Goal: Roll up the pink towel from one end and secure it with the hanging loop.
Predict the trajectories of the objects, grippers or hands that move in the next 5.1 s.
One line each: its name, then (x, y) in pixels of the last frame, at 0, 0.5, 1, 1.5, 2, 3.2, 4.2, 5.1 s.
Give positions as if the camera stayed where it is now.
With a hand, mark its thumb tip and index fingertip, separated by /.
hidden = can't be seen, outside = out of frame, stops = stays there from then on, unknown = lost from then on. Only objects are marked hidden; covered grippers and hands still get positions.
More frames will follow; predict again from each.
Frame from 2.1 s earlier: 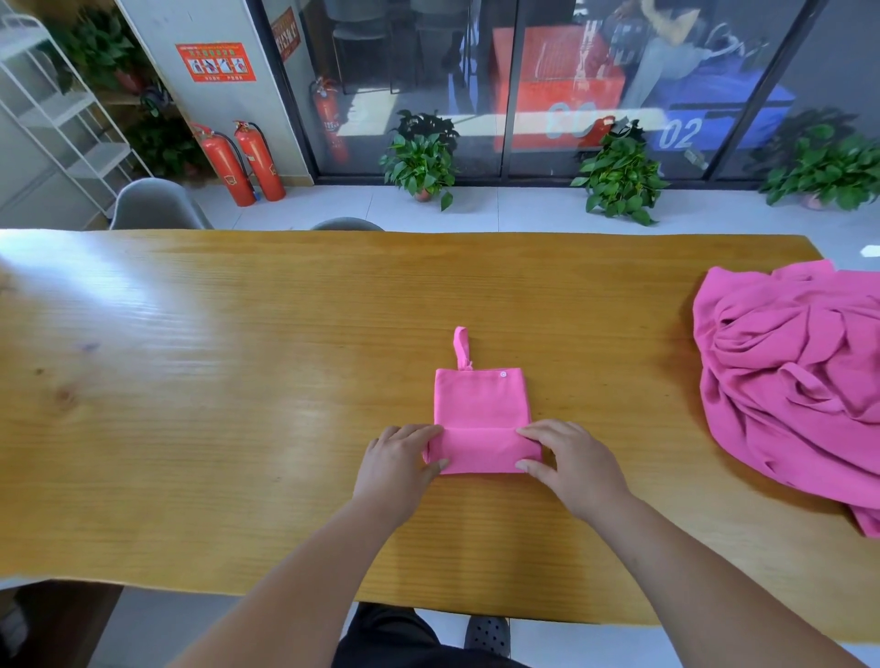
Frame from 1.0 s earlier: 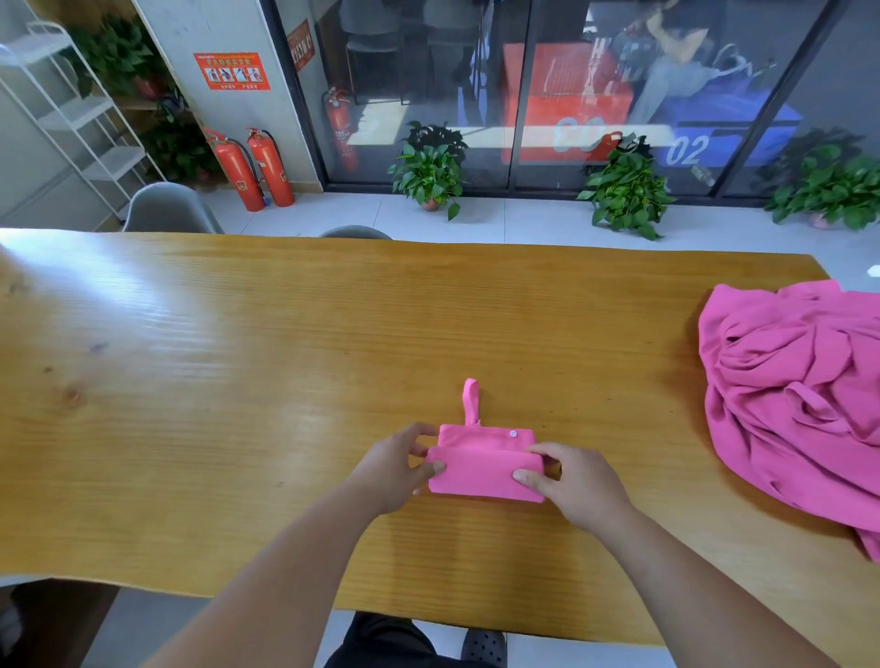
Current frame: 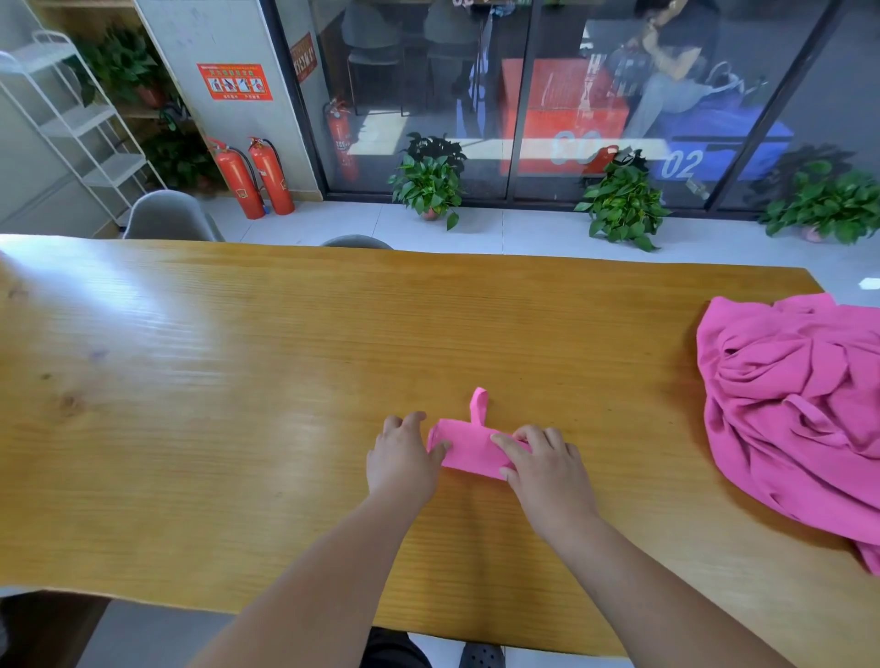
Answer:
pink towel with hanging loop: (474, 449) (448, 467) (449, 474) (456, 478) (408, 459) (120, 523) outside outside
left hand: (447, 440)/(420, 413) (461, 449)/(431, 428) (466, 466)/(436, 428) (473, 468)/(447, 465) (425, 460)/(405, 422) (145, 538)/(131, 466) outside outside
right hand: (503, 470)/(497, 435) (482, 482)/(460, 468) (496, 490)/(493, 458) (524, 430)/(500, 423) (505, 393)/(475, 384) (169, 443)/(123, 449) outside outside

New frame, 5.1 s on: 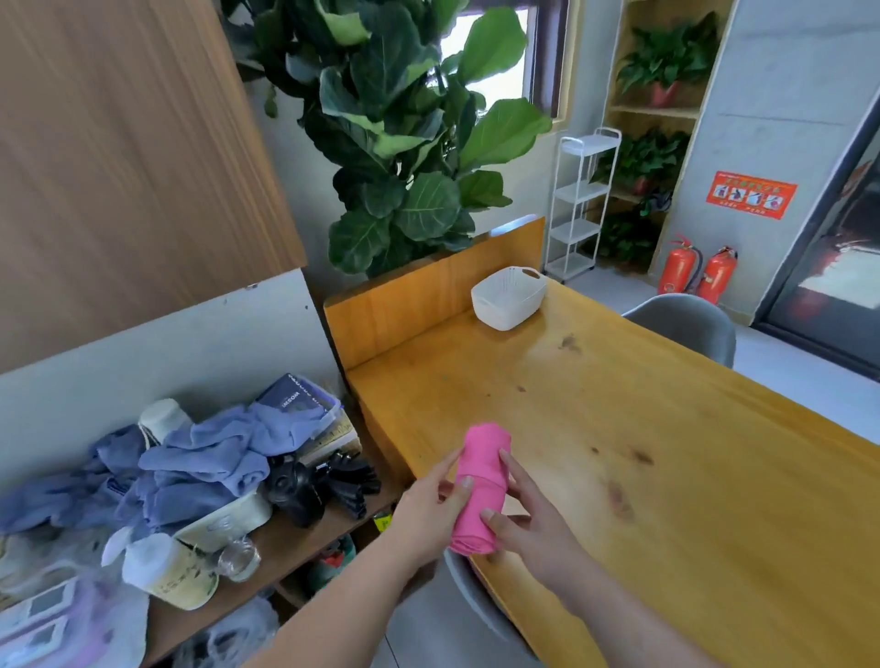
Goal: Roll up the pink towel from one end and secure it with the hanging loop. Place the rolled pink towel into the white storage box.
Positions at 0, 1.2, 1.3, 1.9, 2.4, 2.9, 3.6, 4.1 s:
pink towel with hanging loop: (480, 489) (515, 303) (518, 300) (531, 296) (538, 309) (527, 322) (527, 326) (531, 308)
white plastic storage box: (507, 298) (507, 298) (507, 298) (515, 301) (537, 337) (548, 344) (543, 338) (535, 320)
left hand: (476, 475)/(466, 439) (501, 305)/(504, 288) (496, 300)/(499, 282) (495, 308)/(495, 284) (508, 341)/(516, 323) (519, 318)/(532, 310) (515, 317)/(527, 311) (550, 331)/(558, 317)
right hand: (484, 512)/(503, 452) (509, 318)/(544, 293) (513, 316)/(548, 292) (524, 312)/(562, 292) (529, 322)/(568, 306) (519, 329)/(554, 317) (515, 340)/(546, 327) (555, 344)/(592, 326)

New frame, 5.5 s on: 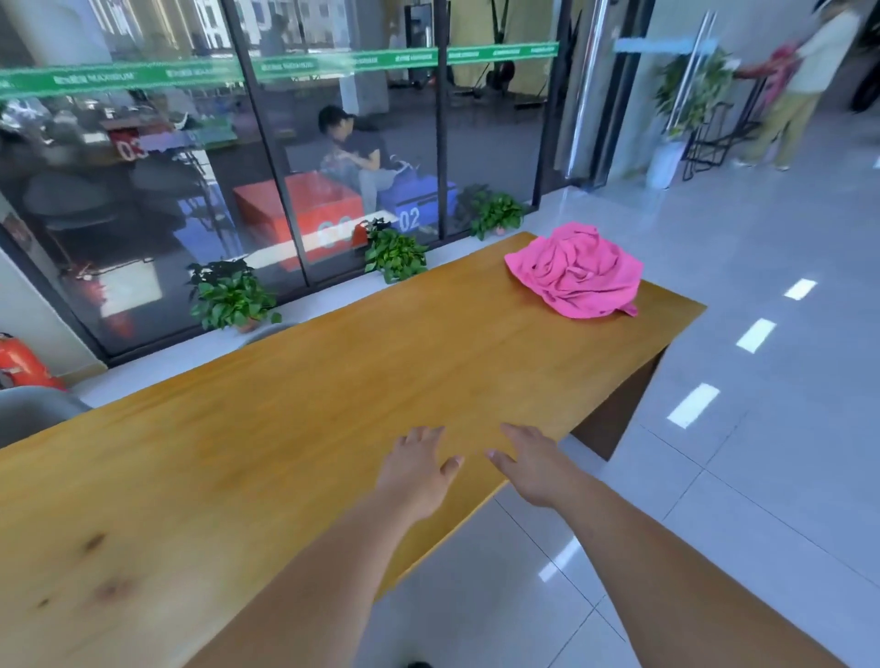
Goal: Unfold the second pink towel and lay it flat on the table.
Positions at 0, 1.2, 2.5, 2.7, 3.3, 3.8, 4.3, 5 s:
pink towel with hanging loop: (575, 264) (575, 264) (581, 262) (578, 262) (579, 237) (532, 224) (450, 264) (407, 298)
left hand: (459, 451)/(442, 424) (574, 310)/(555, 301) (575, 243)/(549, 240) (573, 245)/(548, 245) (558, 197)/(530, 192) (508, 182)/(473, 174) (414, 202)/(364, 186) (331, 138)/(266, 105)
right hand: (490, 445)/(506, 419) (610, 310)/(615, 300) (584, 242)/(584, 229) (584, 244)/(584, 235) (568, 195)/(563, 190) (520, 185)/(514, 171) (434, 208)/(419, 189) (359, 164)/(339, 144)

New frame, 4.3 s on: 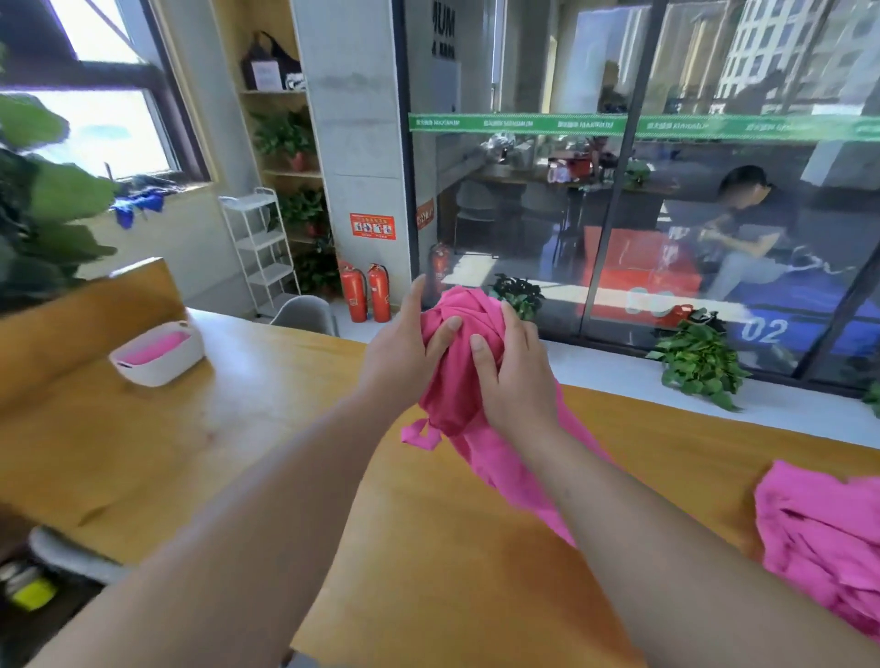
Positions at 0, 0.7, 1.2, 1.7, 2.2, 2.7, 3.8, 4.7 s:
pink towel with hanging loop: (481, 406) (368, 402) (503, 459) (509, 491) (410, 488) (312, 487) (392, 478) (430, 455)
left hand: (456, 313)/(423, 273) (367, 218)/(330, 176) (543, 374)/(521, 348) (527, 505)/(522, 480) (428, 496)/(434, 486) (348, 475)/(361, 479) (449, 485)/(455, 455) (458, 422)/(456, 429)
right hand: (481, 332)/(508, 301) (399, 251)/(418, 224) (570, 391)/(583, 373) (578, 537)/(569, 486) (467, 543)/(471, 495) (406, 501)/(402, 501) (553, 484)/(565, 475) (549, 437)/(563, 425)

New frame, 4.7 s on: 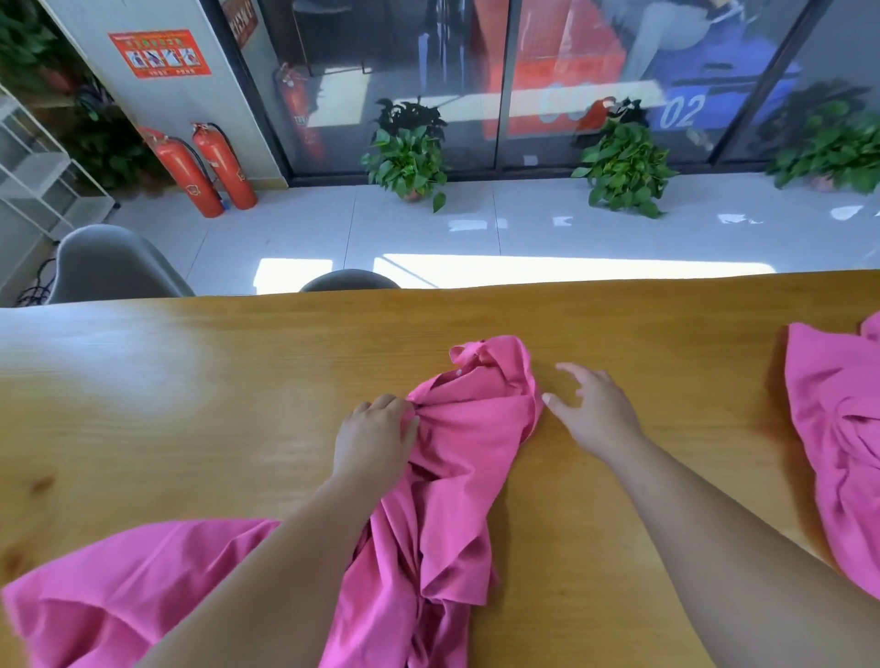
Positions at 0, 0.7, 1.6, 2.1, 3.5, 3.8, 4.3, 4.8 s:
pink towel with hanging loop: (392, 530) (391, 529) (407, 505) (429, 433) (329, 491) (333, 488) (355, 512) (361, 525)
left hand: (411, 418)/(409, 417) (415, 439)/(420, 402) (418, 439)/(388, 398) (414, 383)/(411, 326) (397, 553)/(394, 550) (373, 539)/(375, 497) (438, 661)/(445, 608) outside/(453, 667)
right hand: (544, 398)/(554, 368) (507, 433)/(507, 398) (517, 432)/(529, 384) (534, 393)/(541, 324) (577, 485)/(578, 468) (589, 500)/(618, 461) (565, 632)/(598, 571) outside/(612, 635)

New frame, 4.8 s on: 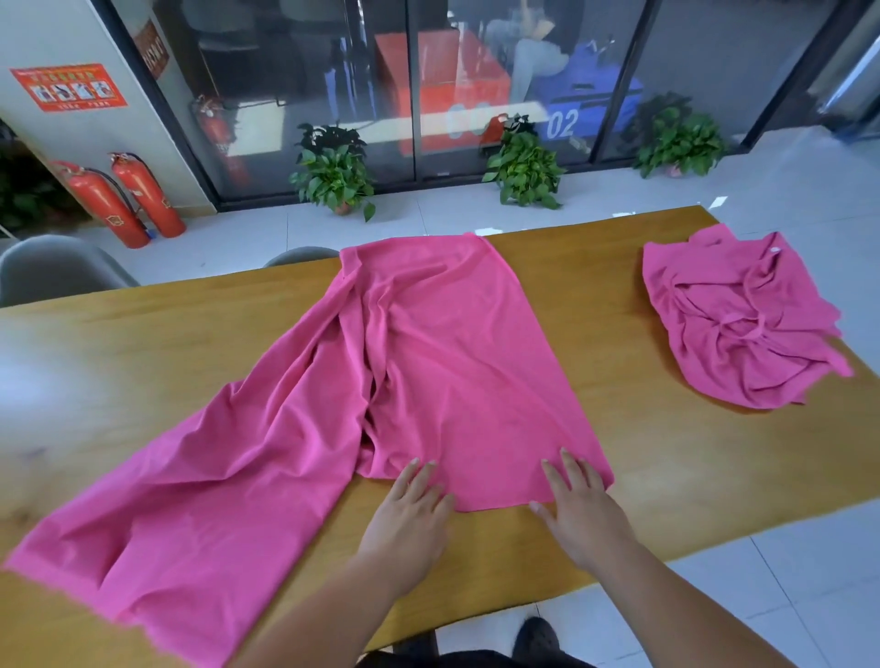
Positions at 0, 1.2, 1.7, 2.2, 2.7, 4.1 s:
pink towel with hanging loop: (351, 413) (472, 449) (468, 450) (444, 446) (439, 434) (459, 426)
left hand: (440, 532)/(439, 504) (539, 549)/(520, 506) (417, 519)/(381, 482) (368, 463)/(341, 430) (362, 469)/(352, 445) (303, 572)/(311, 523)
right hand: (531, 495)/(549, 454) (640, 519)/(643, 476) (566, 494)/(581, 453) (510, 462)/(533, 424) (467, 462)/(498, 426) (485, 508)/(491, 459)

